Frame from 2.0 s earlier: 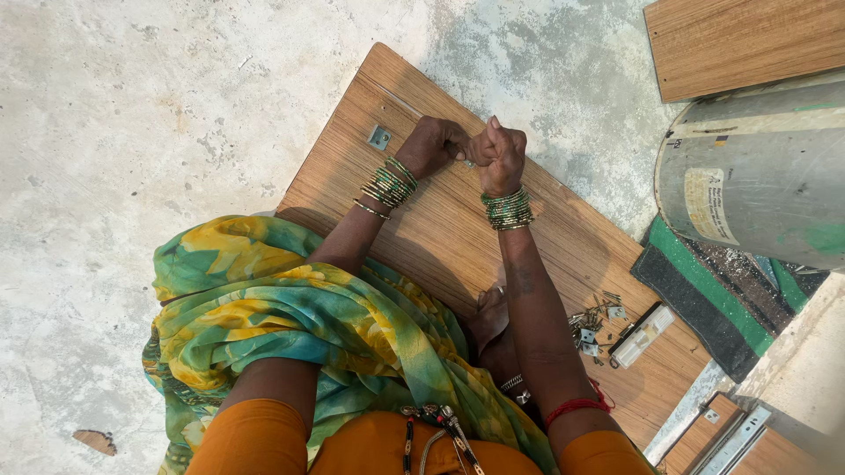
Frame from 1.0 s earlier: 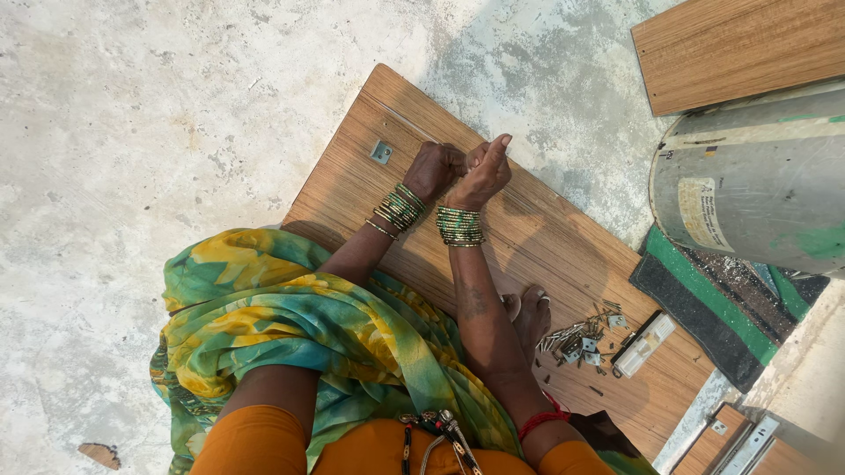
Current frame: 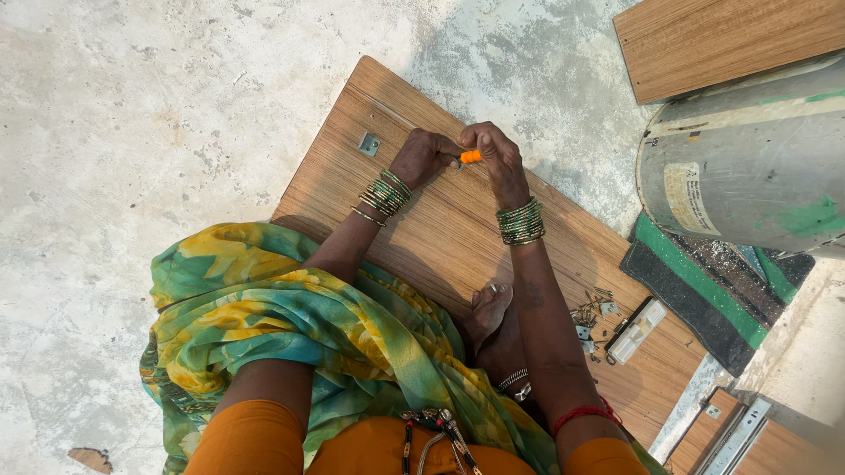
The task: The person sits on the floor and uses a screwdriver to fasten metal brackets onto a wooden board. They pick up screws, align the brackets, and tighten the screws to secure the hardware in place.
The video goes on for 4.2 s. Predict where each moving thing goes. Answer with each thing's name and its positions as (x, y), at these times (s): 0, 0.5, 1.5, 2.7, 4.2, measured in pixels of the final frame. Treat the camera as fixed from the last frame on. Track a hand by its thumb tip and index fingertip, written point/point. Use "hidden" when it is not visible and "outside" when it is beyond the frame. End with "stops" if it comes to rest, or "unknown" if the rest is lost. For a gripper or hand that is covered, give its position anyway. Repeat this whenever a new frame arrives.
left hand: (460, 165)/(466, 153) (448, 159)/(460, 144) (427, 168)/(443, 161) stops
right hand: (488, 133)/(465, 143) (465, 164)/(484, 163) (463, 162)/(471, 171) (458, 169)/(470, 179) (452, 167)/(458, 180)

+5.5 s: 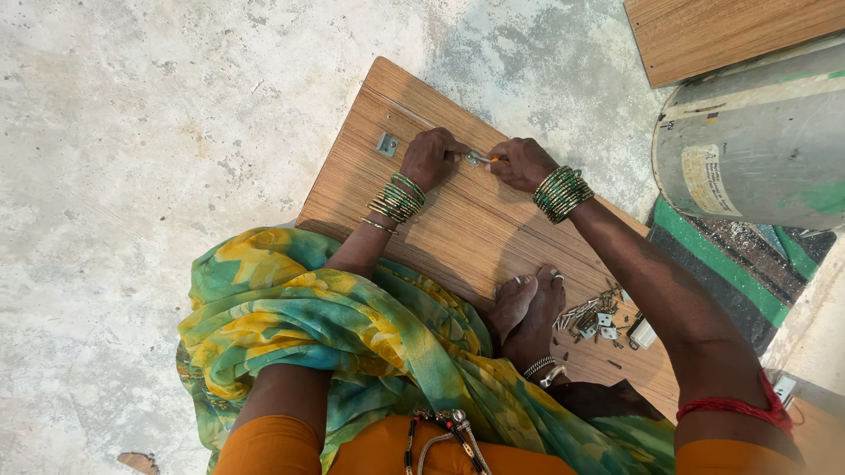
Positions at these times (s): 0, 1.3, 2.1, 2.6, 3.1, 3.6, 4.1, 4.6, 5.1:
right hand: (486, 167)/(493, 162) (485, 167)/(497, 185) (485, 156)/(481, 172) (478, 157)/(477, 175) (483, 162)/(491, 174) (488, 173)/(502, 189) (489, 179)/(492, 170) (487, 175)/(490, 176) (486, 163)/(483, 175)

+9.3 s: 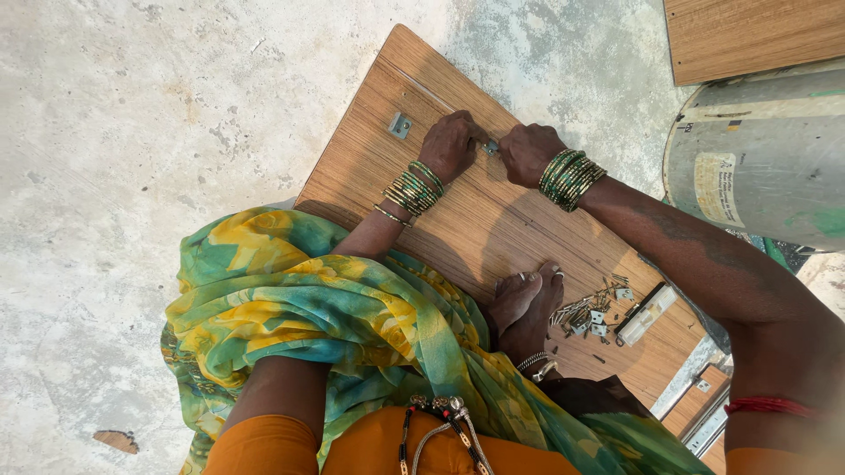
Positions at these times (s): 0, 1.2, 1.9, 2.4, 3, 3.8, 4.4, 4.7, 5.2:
orange-handled screwdriver: (502, 148) hidden (519, 152) (506, 152) (523, 152) (526, 152) (520, 148) stops
left hand: (474, 140)/(486, 142) (496, 148)/(486, 138) (500, 152)/(500, 151) (497, 154)/(495, 151) (485, 154)/(499, 149) (481, 139)/(489, 135) stops
right hand: (515, 157)/(526, 163) (490, 152)/(493, 134) (563, 136)/(530, 146) (525, 132)/(507, 171) (571, 123)/(549, 162) (592, 133)/(561, 166) (579, 126)/(552, 161) (576, 123)/(549, 158) (568, 122)/(544, 158)

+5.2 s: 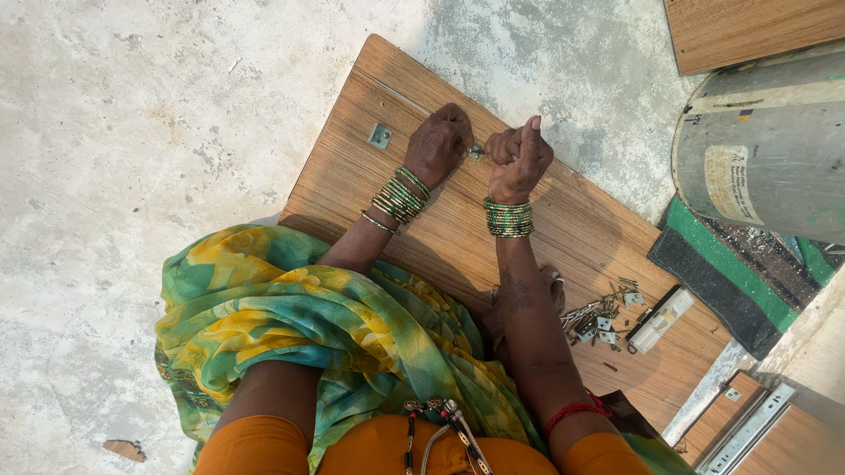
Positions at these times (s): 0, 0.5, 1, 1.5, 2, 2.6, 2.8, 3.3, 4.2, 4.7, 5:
right hand: (541, 123)/(522, 161) (533, 113)/(517, 155) (517, 111)/(491, 128) (509, 116)/(481, 130) (523, 146)/(494, 143) (510, 121)/(499, 156) (505, 123)/(505, 158) (490, 122)/(506, 150) (527, 121)/(508, 152) (533, 117)/(515, 155) (524, 114)/(516, 152)

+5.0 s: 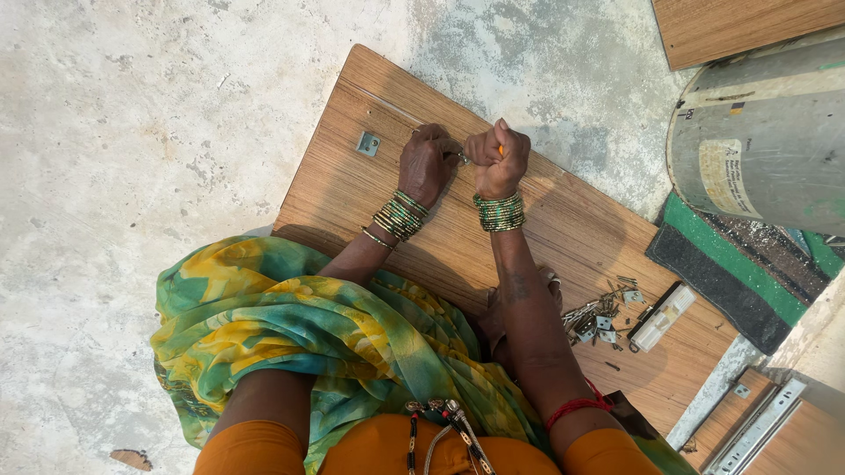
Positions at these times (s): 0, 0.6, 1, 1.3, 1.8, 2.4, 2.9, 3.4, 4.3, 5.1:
orange-handled screwdriver: (494, 152) (489, 152) (483, 152) (472, 151) (476, 154) (497, 153) (481, 151) (478, 152) (497, 153) (491, 158)
right hand: (508, 122)/(503, 160) (483, 127)/(500, 157) (516, 151)/(500, 129) (506, 134)/(482, 143) (491, 137)/(494, 164) (509, 135)/(497, 151) (502, 130)/(488, 125) (511, 124)/(491, 159) (505, 124)/(512, 162) (522, 132)/(492, 148)

